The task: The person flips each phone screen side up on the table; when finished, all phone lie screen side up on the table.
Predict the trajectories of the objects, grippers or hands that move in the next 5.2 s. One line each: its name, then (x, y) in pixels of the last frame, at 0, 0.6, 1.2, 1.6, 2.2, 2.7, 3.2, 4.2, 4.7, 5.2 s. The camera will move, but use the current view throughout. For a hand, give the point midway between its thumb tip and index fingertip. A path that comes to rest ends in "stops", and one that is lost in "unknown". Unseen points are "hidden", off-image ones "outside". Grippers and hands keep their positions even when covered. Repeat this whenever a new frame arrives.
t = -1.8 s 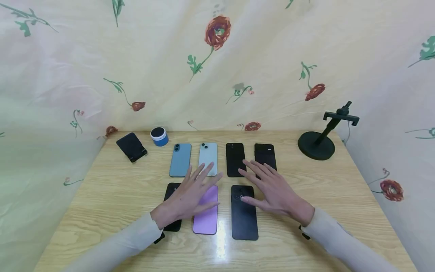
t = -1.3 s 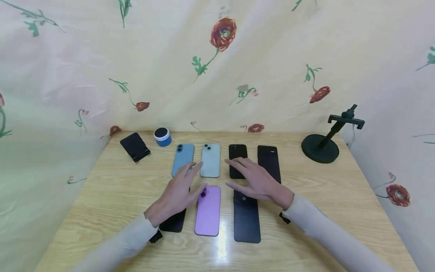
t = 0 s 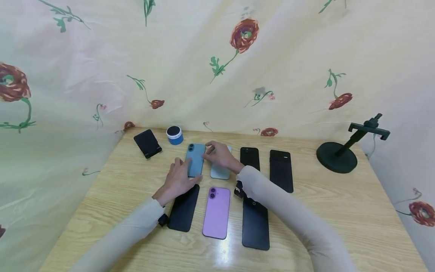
left hand: (203, 167) (205, 166) (205, 166) (204, 166) (203, 164) (202, 162) (201, 158) (191, 158) (189, 161) (192, 162)

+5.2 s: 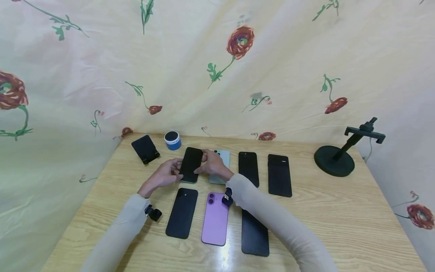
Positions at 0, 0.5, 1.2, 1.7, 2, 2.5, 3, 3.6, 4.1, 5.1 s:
left hand: (190, 167) (190, 168) (190, 167) (196, 164) (204, 163) (218, 166) (228, 174) (231, 175) stops
right hand: (205, 160) (206, 160) (208, 159) (218, 156) (223, 156) (232, 156) (236, 156) (235, 154) (233, 156) (232, 157)

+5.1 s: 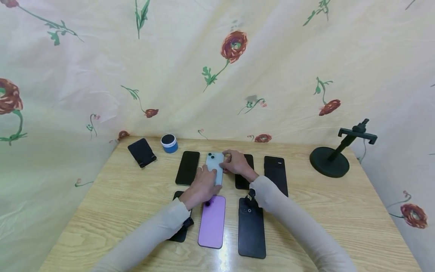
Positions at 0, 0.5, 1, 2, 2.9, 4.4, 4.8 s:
left hand: (226, 180) (226, 178) (225, 175) (222, 168) (216, 166) (213, 173) (214, 173)

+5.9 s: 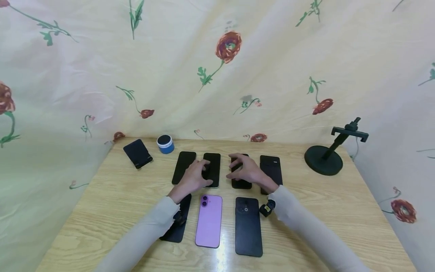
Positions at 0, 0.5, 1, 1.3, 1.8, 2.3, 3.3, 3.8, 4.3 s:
left hand: (218, 172) (233, 171) (243, 171) (248, 172) (254, 176) stops
right hand: (235, 165) (246, 165) (254, 164) (256, 162) (256, 160) (255, 160) (255, 161) (254, 160) (255, 157)

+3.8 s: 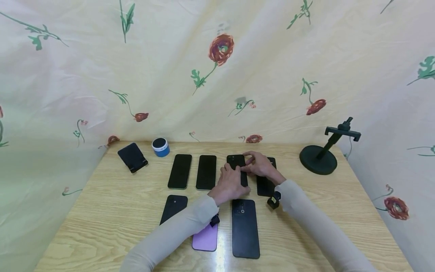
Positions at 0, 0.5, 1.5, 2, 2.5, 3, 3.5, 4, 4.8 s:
left hand: (251, 178) (250, 176) (248, 169) (245, 166) (238, 168) (236, 175) (234, 180) stops

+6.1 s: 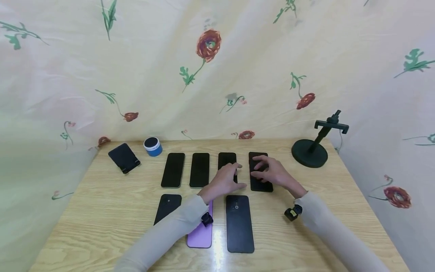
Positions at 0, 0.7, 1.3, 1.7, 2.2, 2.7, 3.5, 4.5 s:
left hand: (251, 175) (269, 180) (276, 180) (277, 180) (277, 180) (277, 180) (276, 176) (273, 169)
right hand: (259, 166) (275, 162) (277, 159) (276, 158) (275, 158) (275, 157) (275, 153) (270, 162)

